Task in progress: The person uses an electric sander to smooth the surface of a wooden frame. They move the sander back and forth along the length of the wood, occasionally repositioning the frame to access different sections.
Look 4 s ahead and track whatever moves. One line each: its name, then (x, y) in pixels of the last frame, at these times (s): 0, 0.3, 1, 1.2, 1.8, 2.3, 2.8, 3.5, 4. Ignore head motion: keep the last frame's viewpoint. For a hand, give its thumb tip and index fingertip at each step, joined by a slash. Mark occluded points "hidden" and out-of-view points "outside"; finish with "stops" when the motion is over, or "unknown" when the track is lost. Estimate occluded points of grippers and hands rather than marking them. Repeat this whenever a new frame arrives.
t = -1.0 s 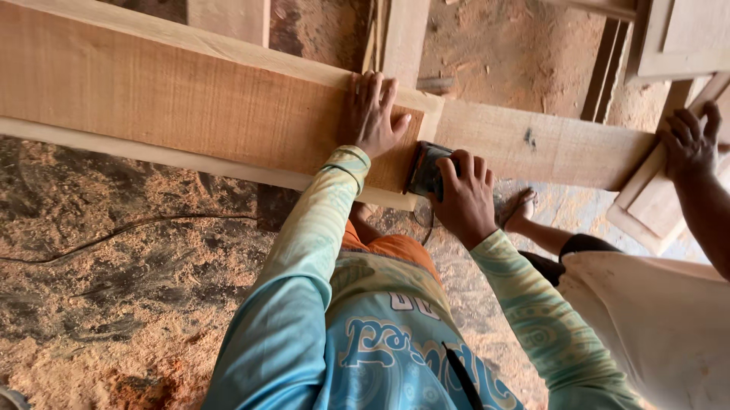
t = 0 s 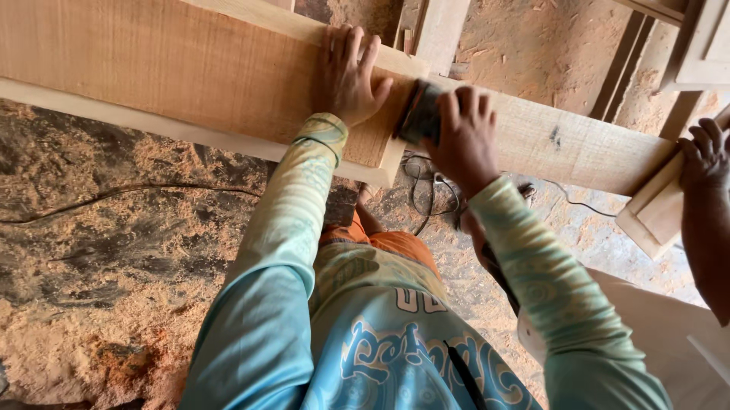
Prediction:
black electric palm sander: (427, 114) (411, 196) (411, 212) (406, 214) (415, 198) (417, 186) (423, 171) (423, 179) (425, 240)
long wooden framed panel: (182, 74) (175, 85) (190, 74) (189, 76) (194, 82) (199, 83) (207, 79) (215, 71) (170, 99)
left hand: (388, 78)/(375, 34) (389, 104)/(379, 58) (390, 141)/(390, 96) (396, 137)/(389, 96) (394, 141)/(389, 98) (394, 140)/(391, 96) (394, 136)/(394, 96) (395, 125)/(399, 92) (266, 110)/(218, 102)
right hand: (428, 138)/(444, 99) (409, 215)/(418, 186) (402, 232)/(415, 215) (399, 241)/(413, 221) (410, 224)/(425, 203) (412, 214)/(427, 194) (419, 201)/(435, 181) (420, 199)/(437, 180) (421, 260)/(453, 239)

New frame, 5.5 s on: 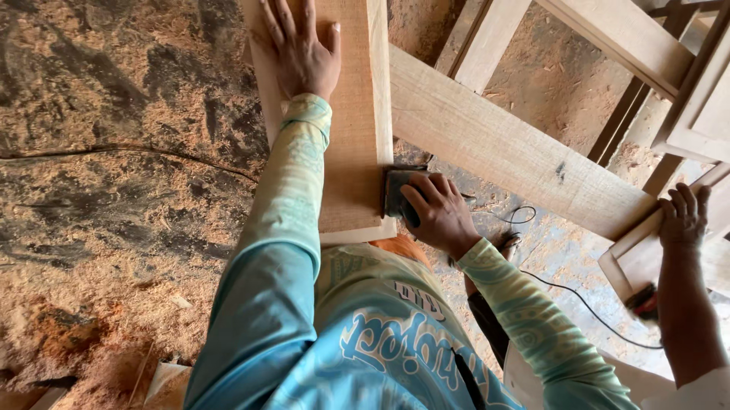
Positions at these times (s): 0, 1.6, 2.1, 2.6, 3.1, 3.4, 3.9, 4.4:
black electric palm sander: (406, 192) outside (415, 132) (380, 139) (358, 133) (361, 130) (363, 130) (329, 137)
long wooden framed panel: (331, 80) (328, 5) (327, 43) (333, 66) (333, 66) (333, 66) (338, 58) (337, 52)
left hand: (335, 24)/outside (354, 43)/(325, 3) (340, 65)/(307, 28) (278, 128)/(224, 68) (314, 163)/(288, 140) (329, 160)/(306, 133) (318, 165)/(284, 146) (298, 175)/(278, 155)
right hand: (407, 214)/(405, 186) outside (413, 143)/(413, 94) (384, 150)/(391, 110) (359, 146)/(366, 105) (368, 144)/(371, 110) (370, 143)/(379, 110) (333, 158)/(323, 111)

